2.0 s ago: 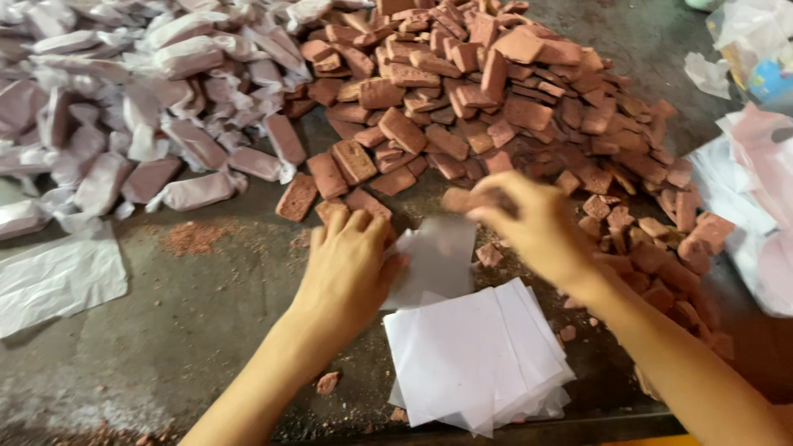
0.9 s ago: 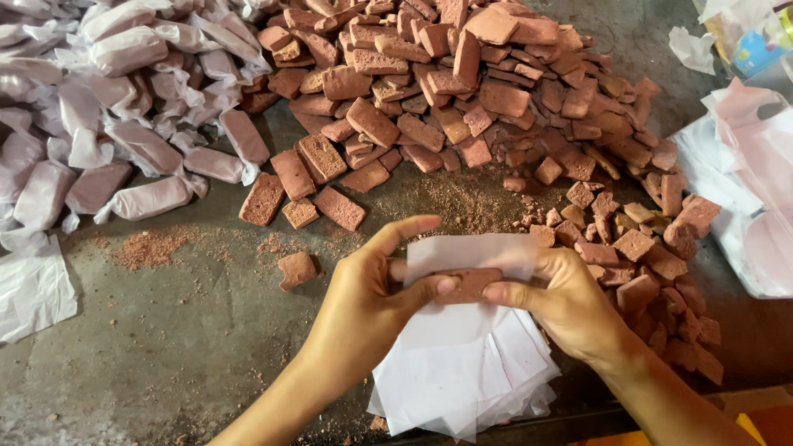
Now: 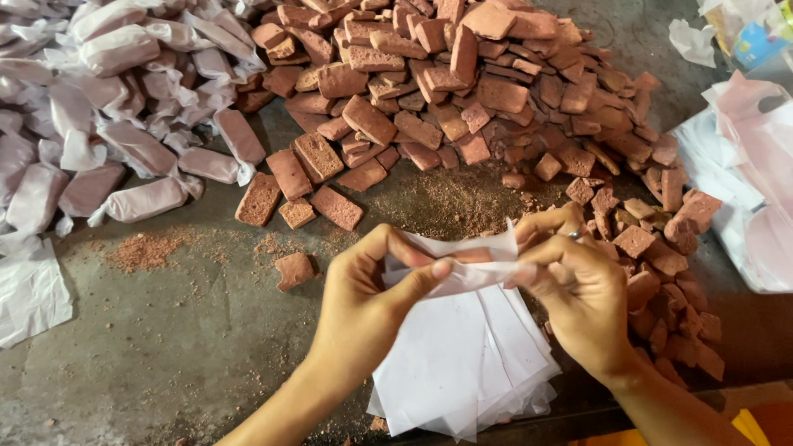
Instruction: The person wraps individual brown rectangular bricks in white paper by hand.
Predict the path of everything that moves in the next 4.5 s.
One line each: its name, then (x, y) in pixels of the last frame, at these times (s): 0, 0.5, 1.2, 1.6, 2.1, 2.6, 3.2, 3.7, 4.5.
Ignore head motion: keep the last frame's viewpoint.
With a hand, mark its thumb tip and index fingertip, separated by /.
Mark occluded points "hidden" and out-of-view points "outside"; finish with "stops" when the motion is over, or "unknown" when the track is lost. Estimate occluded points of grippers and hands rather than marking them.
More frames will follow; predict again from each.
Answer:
brown rectangular brick: (468, 259) (466, 285) (484, 280) (508, 310) hidden hidden hidden hidden hidden
white wrapping paper sheet: (461, 265) (466, 285) (484, 280) (508, 310) hidden hidden hidden hidden hidden
brown rectangular brick: hidden hidden hidden hidden hidden hidden (562, 167) (527, 197) (469, 266)
white wrapping paper sheet: hidden hidden hidden hidden (439, 361) (442, 348) (484, 375) (432, 252) (438, 265)
left hand: (449, 269)/(421, 272) (464, 283)/(469, 264) (461, 296)/(451, 289) (489, 345)/(483, 339) (439, 349)/(418, 304) (411, 296)/(417, 290) (468, 362)/(460, 373) (431, 262)/(426, 263) (459, 276)/(452, 266)
right hand: (518, 267)/(516, 276) (494, 290)/(493, 290) (512, 256)/(506, 251) (506, 278)/(525, 265) (562, 211)/(513, 185) (562, 185)/(541, 223) (572, 182)/(563, 152) (585, 223)/(564, 194) (495, 272)/(503, 262)

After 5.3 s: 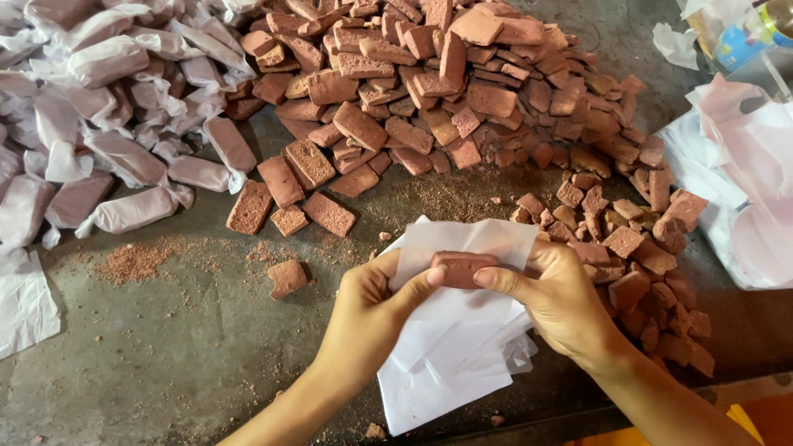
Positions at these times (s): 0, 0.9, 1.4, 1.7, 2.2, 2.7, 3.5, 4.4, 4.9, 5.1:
brown rectangular brick: (465, 269) (460, 265) (479, 283) (490, 271) (497, 290) (428, 239) hidden hidden hidden hidden
white wrapping paper sheet: (461, 273) (458, 271) (479, 283) (490, 271) (497, 290) (427, 239) hidden hidden hidden hidden
brown rectangular brick: (328, 214) (328, 214) (328, 214) (328, 214) (328, 214) (328, 214) (491, 221) (493, 278) (496, 244) (471, 248)
white wrapping paper sheet: hidden hidden hidden hidden hidden hidden (434, 304) (435, 313) (442, 236) (448, 242)
left hand: (442, 272)/(456, 265) (452, 281)/(434, 287) (458, 308)/(468, 269) (463, 320)/(463, 254) (484, 324)/(472, 320) (376, 290)/(369, 313) (398, 292)/(378, 271) (395, 254)/(394, 264) (427, 263)/(432, 257) (431, 261)/(432, 238)
right hand: (478, 277)/(471, 259) (520, 337)/(486, 211) (505, 312)/(494, 279) (523, 246)/(515, 244) (524, 259)/(547, 246) (474, 191)/(431, 208) (512, 229)/(513, 209) (521, 262)/(512, 262) (521, 234)/(524, 232) (486, 245)/(492, 240)

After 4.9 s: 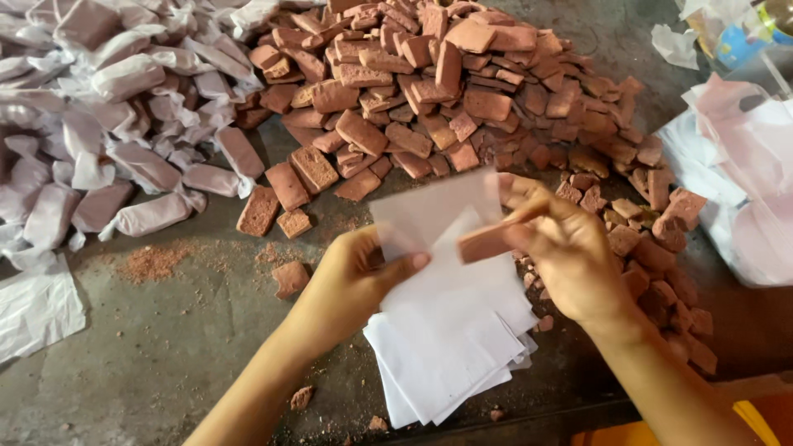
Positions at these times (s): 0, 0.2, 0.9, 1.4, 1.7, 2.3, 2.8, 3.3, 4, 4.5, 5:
brown rectangular brick: (489, 242) (467, 247) (459, 258) (462, 266) (453, 264) (476, 248) (463, 264) (456, 257) (400, 95) hidden hidden
white wrapping paper sheet: (440, 235) (445, 242) (433, 237) (450, 260) (455, 254) (471, 249) (463, 262) (456, 257) (397, 95) hidden hidden
white wrapping paper sheet: hidden hidden hidden hidden hidden hidden hidden hidden (490, 249) (461, 250) (421, 288)
left hand: (425, 262)/(431, 256) (428, 260)/(430, 238) (446, 269)/(420, 213) (447, 276)/(438, 206) (442, 271)/(428, 203) (378, 264)/(374, 160) (453, 271)/(414, 192) (461, 281)/(442, 241) (334, 205)/(355, 189) (446, 266)/(442, 275) (405, 249)/(414, 258)
right hand: (514, 232)/(517, 231) (483, 244)/(488, 239) (481, 243)/(485, 244) (496, 242)/(464, 213) (476, 257)/(440, 235) (494, 252)/(489, 242) (480, 278)/(475, 268) (501, 244)/(494, 240) (506, 225)/(493, 231) (512, 221)/(487, 241) (510, 203)/(490, 213)

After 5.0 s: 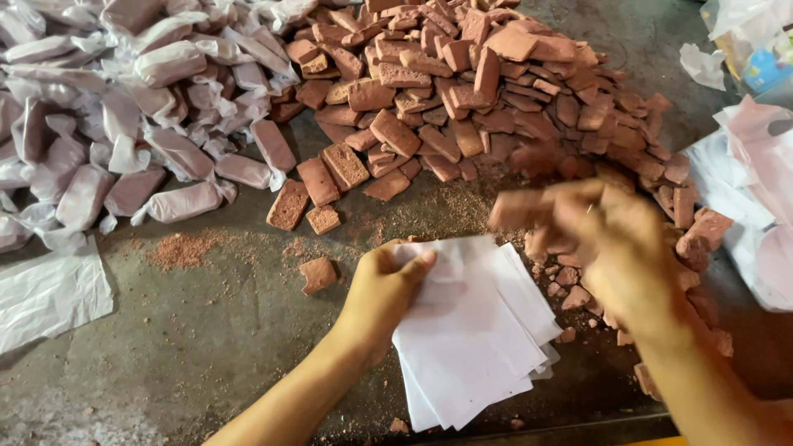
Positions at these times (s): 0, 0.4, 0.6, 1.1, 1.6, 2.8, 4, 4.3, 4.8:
brown rectangular brick: (518, 211) (483, 281) (478, 276) (485, 279) (490, 281) (495, 273) (524, 304) (487, 275) (222, 33)
white wrapping paper sheet: (449, 291) (464, 284) (472, 286) (483, 279) (490, 287) (495, 277) (524, 304) (487, 275) (222, 33)
left hand: (434, 251)/(443, 261) (480, 294)/(470, 238) (465, 267)/(458, 234) (477, 290)/(466, 234) (457, 269)/(461, 224) (475, 269)/(466, 250) (524, 342)/(518, 321) (453, 246)/(461, 283) (481, 328)/(476, 323)
right hand: (554, 212)/(532, 221) (533, 289)/(500, 223) (515, 282)/(526, 273) (516, 275)/(508, 283) (520, 283)/(508, 269) (520, 293)/(533, 201) (534, 266)/(562, 258) (515, 271)/(508, 263) (337, 315)/(305, 292)

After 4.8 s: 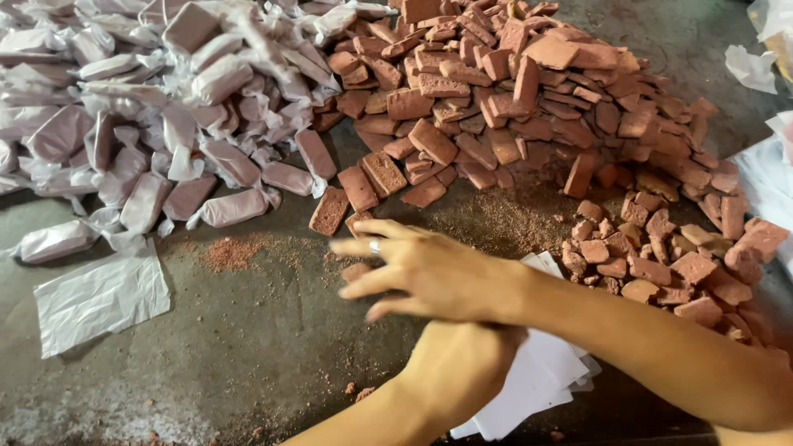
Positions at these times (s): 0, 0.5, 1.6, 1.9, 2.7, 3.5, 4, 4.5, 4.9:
brown rectangular brick: (477, 175) (477, 175) (477, 175) (478, 170) (525, 311) (518, 300) (543, 269) (527, 286) (540, 292)
white wrapping paper sheet: hidden (514, 357) (514, 357) (511, 360) (507, 288) (539, 295) (551, 266) (530, 275) (551, 290)
left hand: (515, 336)/(510, 331) (502, 337)/(469, 296) (483, 314)/(485, 306) (493, 325)/(483, 302) (507, 263)/(500, 277) (501, 312)/(504, 232) (446, 241)/(464, 185) (524, 282)/(506, 279) (512, 295)/(512, 299)
right hand: (374, 319)/(343, 296) (505, 219)/(494, 215) (601, 234)/(571, 235) (491, 196)/(485, 156) (542, 311)/(526, 282) (625, 265)/(605, 277) (569, 272)/(557, 268) (540, 293)/(551, 217) (570, 307)/(567, 295)

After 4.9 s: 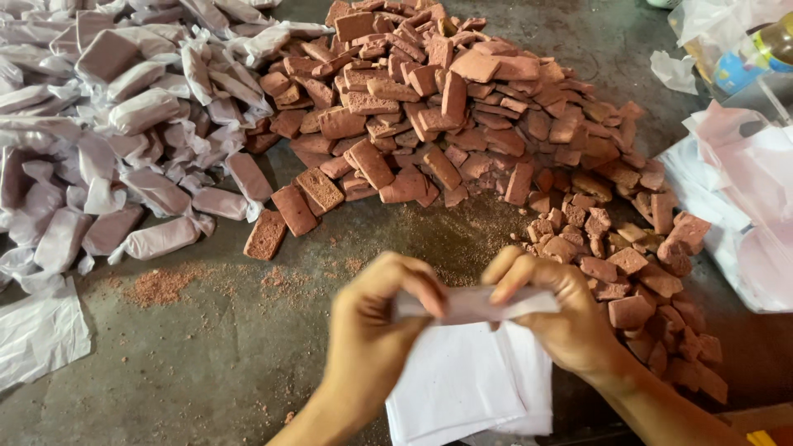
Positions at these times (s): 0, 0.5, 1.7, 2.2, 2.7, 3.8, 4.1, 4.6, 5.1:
brown rectangular brick: (473, 305) (481, 300) (491, 294) (479, 308) (482, 369) hidden hidden hidden hidden
white wrapping paper sheet: (473, 305) (481, 300) (491, 294) (479, 308) (483, 368) hidden hidden hidden hidden
brown rectangular brick: hidden hidden hidden hidden hidden hidden (532, 270) (520, 276) (494, 270)
white wrapping paper sheet: hidden hidden hidden hidden hidden (458, 372) (458, 372) (455, 374) (452, 270)
left hand: (445, 310)/(438, 316) (473, 328)/(473, 299) (486, 386)/(468, 302) (454, 315)/(451, 310) (464, 360)/(469, 351) (444, 346)/(432, 313) (445, 360)/(445, 316) (428, 313)/(432, 320) (438, 255)/(432, 255)
right hand: (503, 317)/(500, 305) (509, 302)/(501, 289) (508, 301)/(515, 245) (566, 263)/(550, 260) (533, 398)/(529, 405) (448, 199)/(453, 173) (542, 277)/(540, 271) (536, 287)/(519, 272) (514, 262)/(503, 242)

